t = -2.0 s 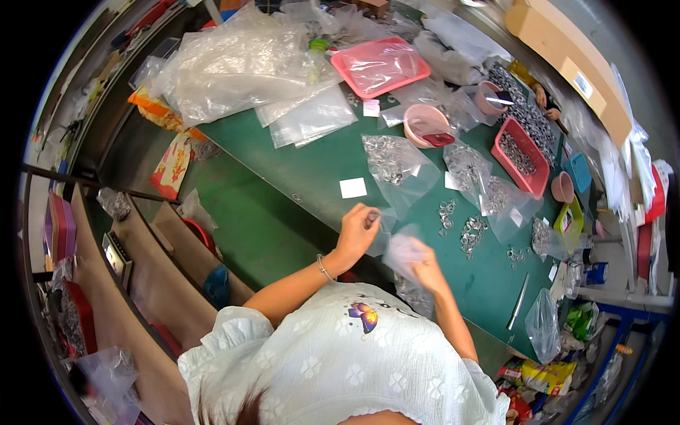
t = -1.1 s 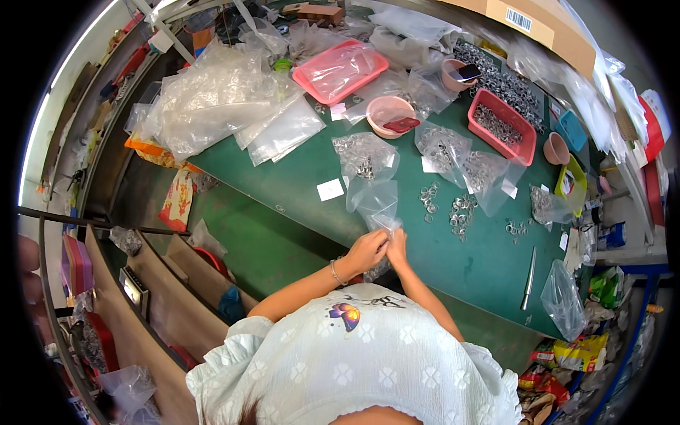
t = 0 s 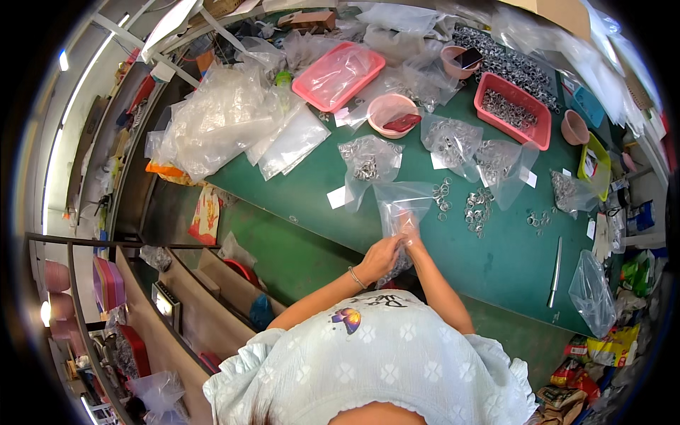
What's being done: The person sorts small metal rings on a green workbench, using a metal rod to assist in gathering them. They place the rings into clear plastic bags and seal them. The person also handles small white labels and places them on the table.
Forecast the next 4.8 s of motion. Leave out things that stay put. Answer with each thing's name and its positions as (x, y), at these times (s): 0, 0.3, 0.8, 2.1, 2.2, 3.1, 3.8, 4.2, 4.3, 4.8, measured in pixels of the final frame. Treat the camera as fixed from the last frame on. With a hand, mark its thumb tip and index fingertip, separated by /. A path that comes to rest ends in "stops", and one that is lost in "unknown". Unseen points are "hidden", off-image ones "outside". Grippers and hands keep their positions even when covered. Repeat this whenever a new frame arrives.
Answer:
large clear plastic bag: (395, 260) (394, 264) (394, 259) (406, 260) (413, 253) (436, 218) (424, 240) (425, 244) (430, 238) (424, 222)
small clear plastic bag: (404, 204) (406, 215) (392, 222) (399, 237) (397, 236) (407, 211) (392, 230) (391, 234) (390, 234) (408, 226)
left hand: (394, 253)/(399, 236) (388, 251)/(391, 233) (379, 249)/(379, 237) (394, 253)/(408, 262) (398, 253)/(407, 264) (404, 218)/(404, 220) (404, 238)/(407, 237) (411, 240)/(413, 240) (410, 239)/(411, 238) (396, 233)/(393, 230)
right hand: (396, 215)/(394, 214) (396, 246)/(401, 231) (393, 268)/(412, 242) (424, 254)/(424, 249) (427, 250)/(426, 244) (454, 225)/(447, 213) (440, 255)/(446, 236) (434, 240)/(438, 233) (442, 237)/(440, 237) (439, 213)/(433, 217)

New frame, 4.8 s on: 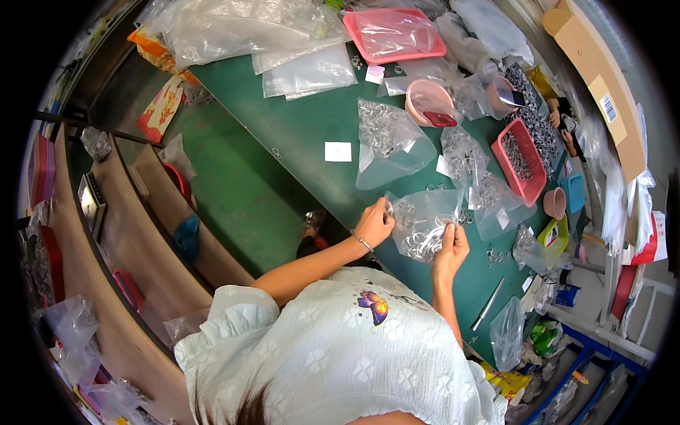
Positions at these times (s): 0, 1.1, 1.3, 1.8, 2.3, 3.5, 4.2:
large clear plastic bag: (427, 223) (421, 214) (409, 220) (424, 212) (424, 210) (491, 273) (478, 279)
small clear plastic bag: (404, 216) (400, 209) (397, 211) (401, 211) (399, 210) (390, 214) (388, 213)
left hand: (389, 217)/(387, 212) (388, 218)/(384, 212) (391, 217)/(383, 210) (392, 217)/(386, 209) (389, 218)/(384, 210) (377, 221)/(376, 207) (385, 197)/(380, 196)
right hand: (451, 226)/(441, 225) (445, 212)/(439, 210) (426, 237)/(422, 220) (428, 246)/(441, 230) (451, 242)/(451, 240) (481, 315)/(476, 314) (416, 217)/(413, 225)

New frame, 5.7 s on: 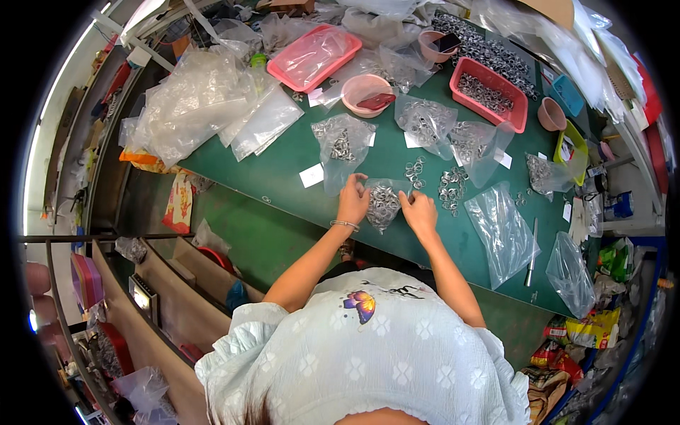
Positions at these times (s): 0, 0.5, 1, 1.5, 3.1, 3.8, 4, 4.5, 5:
white paper label: (311, 175) (311, 175) (311, 175) (315, 175) (391, 195) (387, 200) (388, 198) (390, 199) (375, 204)
left hand: (369, 190)/(365, 178) (364, 187)/(359, 178) (312, 181)/(296, 182) (319, 177)/(302, 173) (381, 192)/(381, 188) (372, 183)/(378, 167) (364, 184)/(365, 173) (377, 188)/(386, 181) (351, 197)/(348, 198)
right hand: (405, 194)/(411, 206) (403, 196)/(407, 204) (415, 216)/(417, 226) (415, 237)/(416, 243) (414, 215)/(414, 213) (403, 208)/(409, 209) (397, 202)/(405, 204) (403, 204)/(404, 208) (389, 210)/(390, 220)

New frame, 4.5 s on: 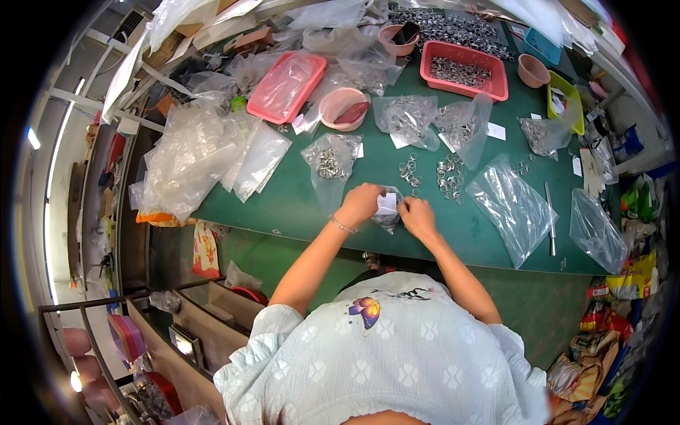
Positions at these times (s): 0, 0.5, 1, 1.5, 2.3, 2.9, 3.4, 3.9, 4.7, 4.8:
small clear plastic bag: (387, 209) (372, 218) (280, 213) (264, 190) stops
white paper label: (387, 204) (372, 214) (276, 211) (261, 184) stops
left hand: (371, 197)/(378, 188) (347, 212)/(345, 214) (257, 201)/(257, 201) (249, 186)/(240, 180) (250, 197)/(234, 193) (376, 244)/(375, 237) (506, 110)/(511, 91) (571, 23)/outside unknown
right hand: (401, 205)/(404, 209) (387, 216)/(391, 225) (289, 209)/(297, 217) (270, 179)/(277, 188) (374, 252)/(380, 259) (455, 330)/(462, 327) (493, 306)/(497, 305) unknown

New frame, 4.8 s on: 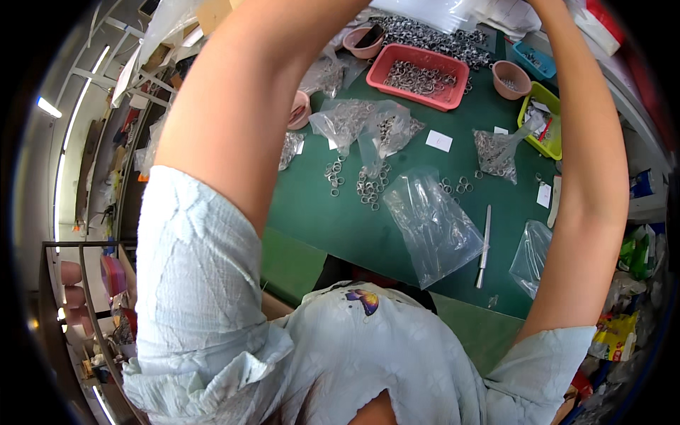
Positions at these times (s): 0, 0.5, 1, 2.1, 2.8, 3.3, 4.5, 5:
large clear bag of metal rings: (289, 151) (289, 151) (289, 151) (289, 151) (278, 150) (265, 170) (295, 217) (292, 195)
small clear plastic bag: hidden hidden outside (264, 223) (238, 238) (236, 219) (238, 208) (242, 195)

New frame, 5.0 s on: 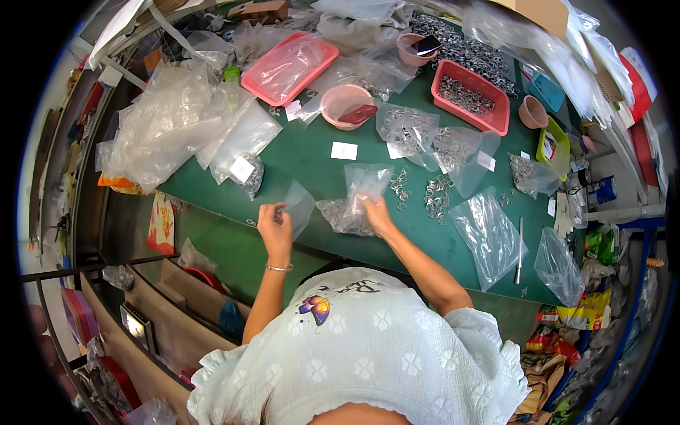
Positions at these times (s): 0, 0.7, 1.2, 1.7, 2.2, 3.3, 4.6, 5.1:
large clear bag of metal rings: (352, 208) (351, 239) (352, 231) (351, 234) (351, 235) (359, 232) (361, 234) (344, 232)
small clear plastic bag: (297, 208) (311, 181) (313, 175) (321, 175) (325, 180) (323, 186) stops
left hand: (283, 214)/(284, 206) (329, 203)/(331, 197) (335, 213)/(337, 196) (334, 217)/(339, 197) (332, 219)/(338, 202) (333, 221)/(335, 203) (335, 216)/(336, 200) (299, 195)/(294, 178)
right hand: (357, 198)/(352, 194) (337, 223)/(337, 214) (342, 208)/(341, 200) (343, 211)/(343, 202) (354, 217)/(357, 205) (392, 180)/(396, 178) (338, 236)/(348, 215) (344, 222)/(344, 210)

